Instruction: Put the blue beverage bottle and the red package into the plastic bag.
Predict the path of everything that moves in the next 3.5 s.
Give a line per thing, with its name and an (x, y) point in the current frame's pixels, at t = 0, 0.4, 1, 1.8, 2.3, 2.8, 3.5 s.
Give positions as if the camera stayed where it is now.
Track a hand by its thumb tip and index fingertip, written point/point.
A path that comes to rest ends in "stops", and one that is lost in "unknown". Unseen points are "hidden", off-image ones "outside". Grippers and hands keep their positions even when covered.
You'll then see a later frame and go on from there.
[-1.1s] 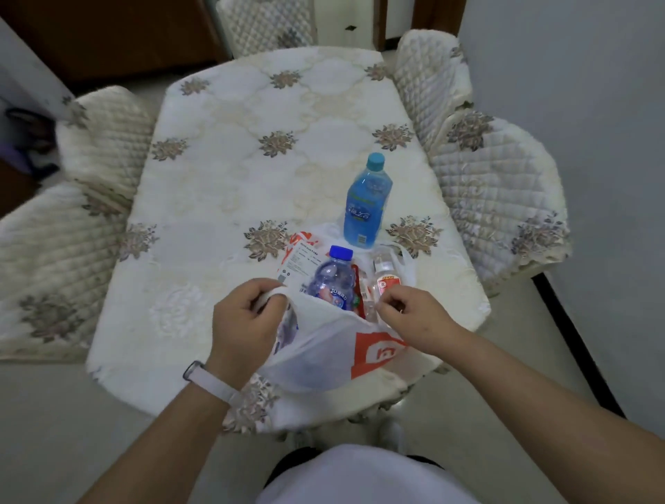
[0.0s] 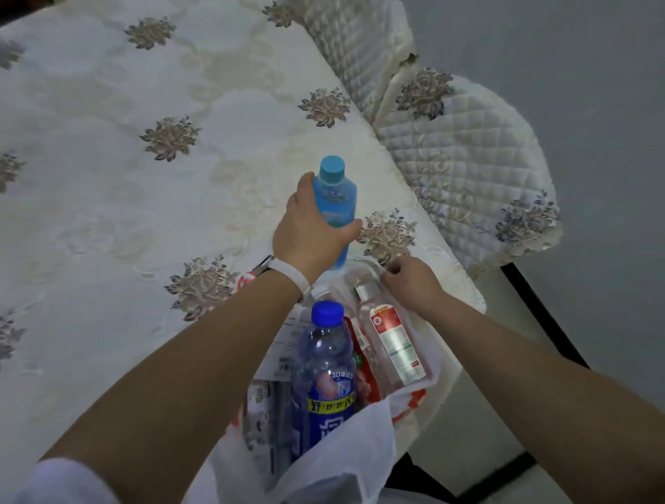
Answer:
light blue beverage bottle: (334, 210) (360, 212) (388, 311) (342, 298) stops
white plastic bag with red logo: (332, 405) (329, 399) (366, 405) (378, 456) (359, 464) (329, 503) outside
left hand: (362, 221)/(319, 175) (381, 236)/(344, 164) (391, 352)/(425, 297) outside/(425, 483) outside outside outside/(130, 490)
right hand: (387, 276)/(393, 287) (401, 240)/(402, 249) (455, 214)/(458, 220) (419, 313)/(437, 325) (379, 332)/(383, 330) (341, 288)/(341, 284) (369, 291)/(384, 307)

